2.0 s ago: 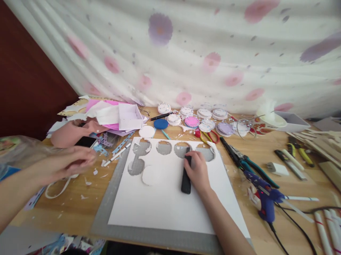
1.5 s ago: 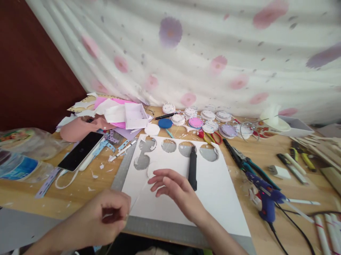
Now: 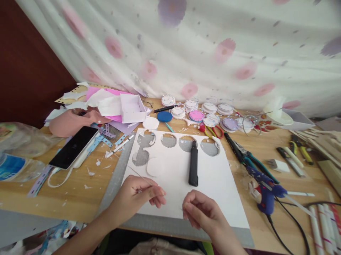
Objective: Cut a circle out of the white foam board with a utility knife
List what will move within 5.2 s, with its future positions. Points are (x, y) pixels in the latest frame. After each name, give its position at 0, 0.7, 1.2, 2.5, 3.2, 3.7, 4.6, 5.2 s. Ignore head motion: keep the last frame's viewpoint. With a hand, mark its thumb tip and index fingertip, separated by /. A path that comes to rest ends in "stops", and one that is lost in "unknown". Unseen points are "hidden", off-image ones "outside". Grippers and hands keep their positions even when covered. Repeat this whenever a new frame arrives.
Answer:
black utility knife: (194, 164) (194, 164) (194, 164) (194, 164) (194, 164) (194, 164) (194, 164) (205, 158)
thin metal wire: (155, 191) (158, 186) hidden (155, 168) (159, 188) (133, 170) (150, 157) (164, 185)
left hand: (164, 187)/(165, 200) (153, 175)/(155, 186) unknown
right hand: (185, 201)/(187, 212) (176, 197)/(177, 200) (222, 180)/(221, 179) (167, 189)/(162, 187) (165, 194)/(165, 195) (224, 175)/(222, 181) (186, 186)/(181, 189) (211, 173)/(213, 173)

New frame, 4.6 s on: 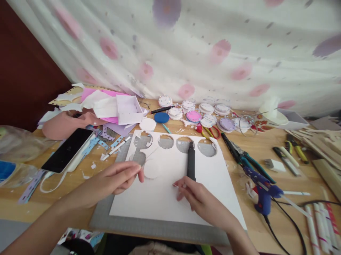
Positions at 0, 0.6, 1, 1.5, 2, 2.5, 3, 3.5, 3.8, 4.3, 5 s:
black utility knife: (191, 163) (204, 164) (202, 163) (194, 151) stops
thin metal wire: (145, 160) (161, 188) (158, 194) (154, 172) (160, 183) (164, 175) (164, 178) (162, 185) stops
left hand: (139, 168)/(142, 182) (148, 190)/(156, 192) (143, 198)/(152, 197) (143, 182)/(149, 186) (157, 188)/(152, 203) (162, 169)/(160, 185) (163, 180)/(151, 191) (161, 187)/(160, 195) (161, 183)/(158, 196) (161, 182)/(147, 196) (160, 180)/(158, 196)
right hand: (182, 188)/(177, 192) (208, 174)/(210, 175) (204, 169)/(209, 173) (198, 167)/(199, 172) (167, 185)/(167, 182) (169, 174)/(164, 179) (167, 187)/(164, 180) (165, 184)/(165, 185) (163, 185)/(163, 186) stops

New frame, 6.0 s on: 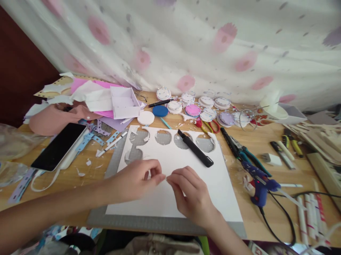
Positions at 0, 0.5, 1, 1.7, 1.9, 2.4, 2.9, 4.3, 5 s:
thin metal wire: (166, 177) (163, 190) (168, 180) (166, 176) (165, 176) (170, 188) (169, 192) (164, 164) (162, 187)
left hand: (165, 177)/(159, 183) (164, 189)/(160, 198) (165, 186)/(169, 180) (165, 176)/(161, 181) (163, 181)/(165, 181) (170, 189)/(163, 199) (163, 191)/(166, 197) (157, 169)/(156, 175) (151, 185)/(158, 188)
right hand: (174, 184)/(166, 185) (168, 189)/(167, 192) (174, 180)/(173, 183) (176, 180)/(169, 183) (172, 176)/(168, 182) (173, 187)/(173, 191) (176, 191)/(174, 194) (179, 171)/(175, 171) (165, 197)/(169, 197)

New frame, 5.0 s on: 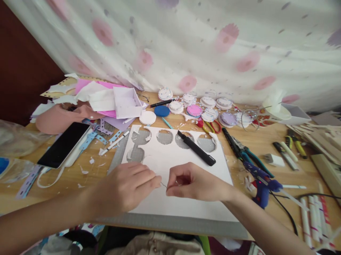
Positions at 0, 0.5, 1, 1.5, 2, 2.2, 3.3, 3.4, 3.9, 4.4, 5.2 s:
thin metal wire: (164, 185) (162, 172) (163, 183) (163, 182) (161, 179) (161, 180) (160, 177) (160, 177) (159, 175) (157, 173) (155, 175)
left hand: (153, 183)/(160, 185) (153, 178)/(155, 187) (156, 181)/(160, 178) (160, 185)/(152, 195) (152, 179)/(156, 180) (151, 177)/(154, 179) (146, 172)/(154, 173) (146, 172)/(153, 173) (153, 178)/(146, 184) (137, 165)/(144, 170) (136, 166)/(144, 168)
right hand: (166, 194)/(170, 194) (177, 177)/(172, 173) (167, 191)/(170, 192) (173, 183)/(176, 188) (171, 177)/(168, 186) (168, 190)/(169, 189) (175, 175)/(168, 186) (171, 177)/(168, 187) (170, 178)/(175, 185) (177, 157)/(172, 170) (166, 182)/(165, 190)

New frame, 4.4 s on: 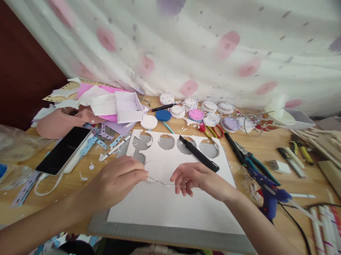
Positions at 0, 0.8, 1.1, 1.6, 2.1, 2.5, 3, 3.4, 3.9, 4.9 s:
thin metal wire: (160, 182) (157, 184) (159, 181) (160, 180) (160, 189) (164, 203) (159, 182) (160, 195) (165, 191) (158, 188)
left hand: (139, 173)/(146, 179) (137, 175)/(146, 177) (145, 180)/(144, 187) (138, 175)/(143, 179) (138, 188)/(146, 185) (151, 217)/(142, 224) (139, 179)/(145, 177) (140, 193)/(144, 190) (149, 199)/(146, 206) (134, 181)/(143, 178)
right hand: (181, 165)/(175, 178) (170, 192)/(167, 200) (173, 183)/(174, 189) (180, 176)/(173, 177) (171, 205)/(176, 203) (179, 184)/(185, 193) (176, 184)/(170, 195) (172, 210)/(177, 210) (183, 188)/(188, 197) (176, 200)/(177, 205)

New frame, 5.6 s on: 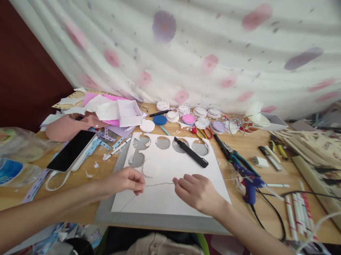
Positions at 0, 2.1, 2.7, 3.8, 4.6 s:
thin metal wire: (159, 184) (163, 166) (168, 168) (165, 218) (158, 190)
plastic water bottle with blue cap: (12, 172) hidden (139, 195) (138, 209) (152, 187)
right hand: (178, 184)/(179, 189) (174, 169)/(174, 165) (205, 184)/(197, 181) (188, 203)/(187, 207) (159, 191)/(171, 185)

